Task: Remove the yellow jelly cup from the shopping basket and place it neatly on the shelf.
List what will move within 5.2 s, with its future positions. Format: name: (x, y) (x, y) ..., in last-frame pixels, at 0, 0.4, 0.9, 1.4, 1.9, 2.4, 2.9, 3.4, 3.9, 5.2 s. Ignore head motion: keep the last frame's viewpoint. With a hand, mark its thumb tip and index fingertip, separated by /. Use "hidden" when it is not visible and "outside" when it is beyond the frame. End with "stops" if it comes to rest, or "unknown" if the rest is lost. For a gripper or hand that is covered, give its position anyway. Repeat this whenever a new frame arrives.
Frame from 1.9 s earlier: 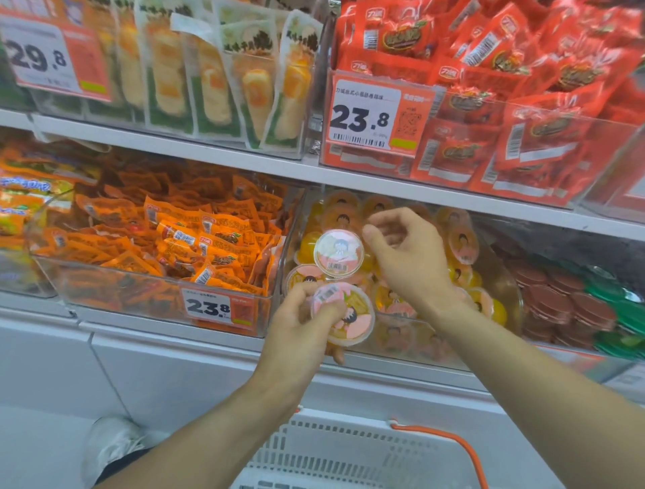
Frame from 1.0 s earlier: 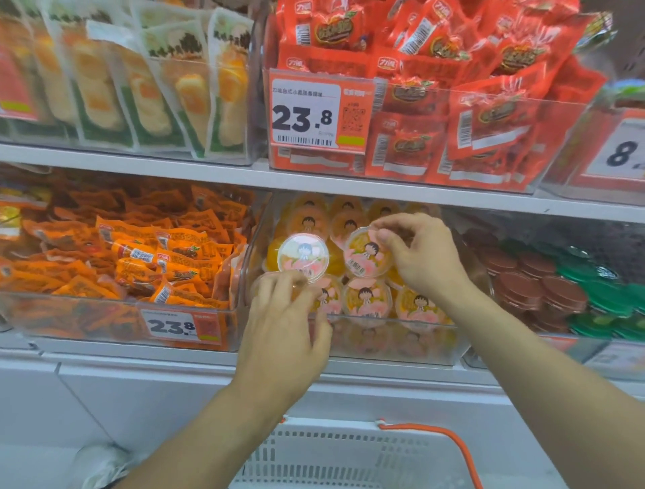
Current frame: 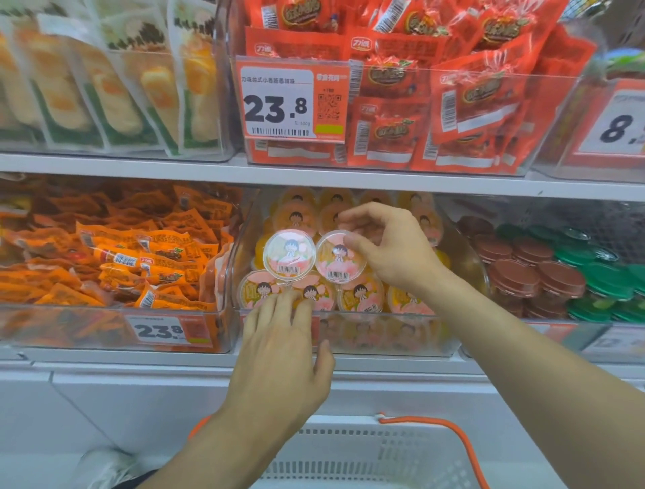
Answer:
yellow jelly cup with pink cartoon lid: hidden hidden hidden hidden hidden hidden outside outside (388, 384) (389, 255)
yellow jelly cup with pink cartoon lid: hidden hidden hidden hidden outside outside outside outside (342, 443) (364, 360)
left hand: (324, 342)/(309, 314) (325, 335)/(315, 304) (325, 335)/(312, 301) (319, 332)/(301, 278) (360, 374)/(360, 375) outside outside outside (369, 357)/(397, 408) (370, 321)/(382, 316)
right hand: (345, 234)/(341, 218) (344, 269)/(352, 234) (344, 266)/(364, 250) (346, 260)/(356, 235) (387, 350)/(387, 350) outside outside outside (407, 414)/(384, 382) (398, 240)/(393, 230)

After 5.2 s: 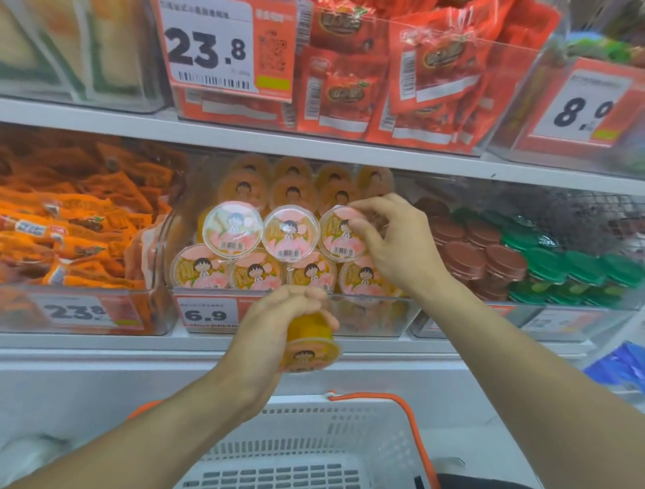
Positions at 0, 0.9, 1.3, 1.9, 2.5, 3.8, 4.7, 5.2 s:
yellow jelly cup with pink cartoon lid: (307, 343) (300, 329) (299, 330) (347, 300) (394, 234) (387, 235) stops
left hand: (316, 303)/(329, 297) (306, 286)/(307, 268) (303, 288)/(309, 274) (353, 294)/(370, 274) (355, 323)/(351, 262) (304, 274)/(296, 220) (320, 297)/(310, 233) (288, 328)/(292, 250)
right hand: (352, 218)/(347, 207) (360, 217)/(350, 210) (356, 221)/(351, 214) (348, 293)/(342, 267) (402, 220)/(400, 209) (318, 281)/(330, 230) (340, 288)/(369, 230) (348, 306)/(383, 249)

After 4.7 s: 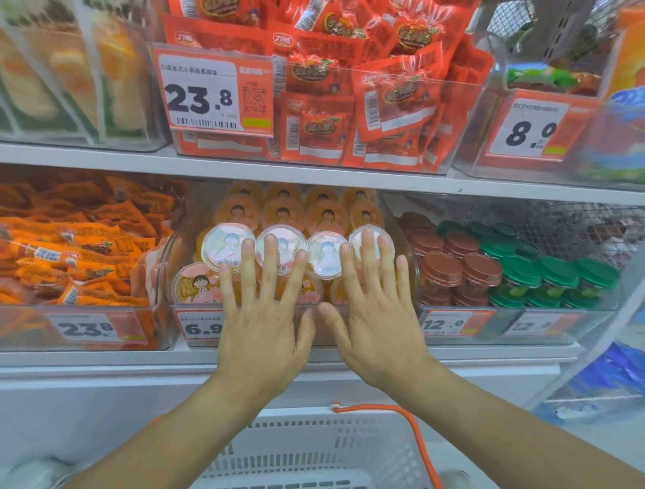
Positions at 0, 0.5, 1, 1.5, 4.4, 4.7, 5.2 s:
left hand: (309, 308)/(297, 249) (281, 338)/(282, 265) (263, 345)/(272, 272) (256, 372)/(260, 367) unknown
right hand: (325, 298)/(350, 244) (334, 314)/(366, 261) (334, 311)/(364, 255) (318, 404)/(313, 399) unknown

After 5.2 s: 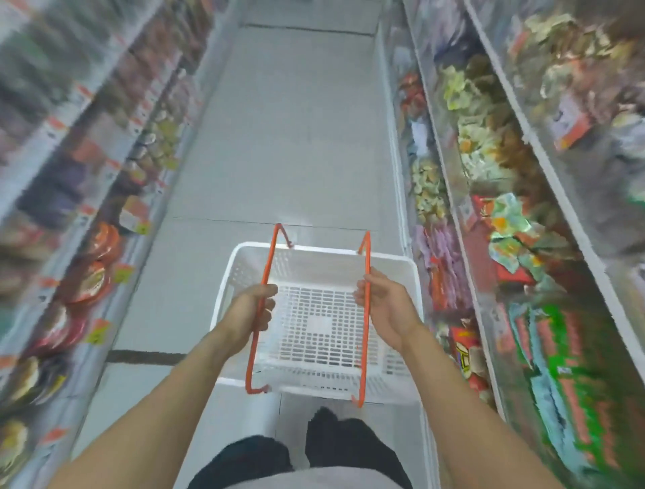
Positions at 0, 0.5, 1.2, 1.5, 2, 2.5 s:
white shopping basket with orange handles: (319, 323) (243, 167) (220, 52) (208, 33) (195, 35) (200, 81)
left hand: (275, 293)/(270, 296) (199, 158)/(203, 150) (184, 59)/(186, 58) (180, 48)/(183, 51) (182, 57)/(185, 61) (196, 103)/(198, 104)
right hand: (361, 279)/(360, 277) (284, 111)/(278, 118) (237, 8)/(236, 19) outside/(217, 6) (205, 19)/(204, 22) (209, 71)/(205, 71)

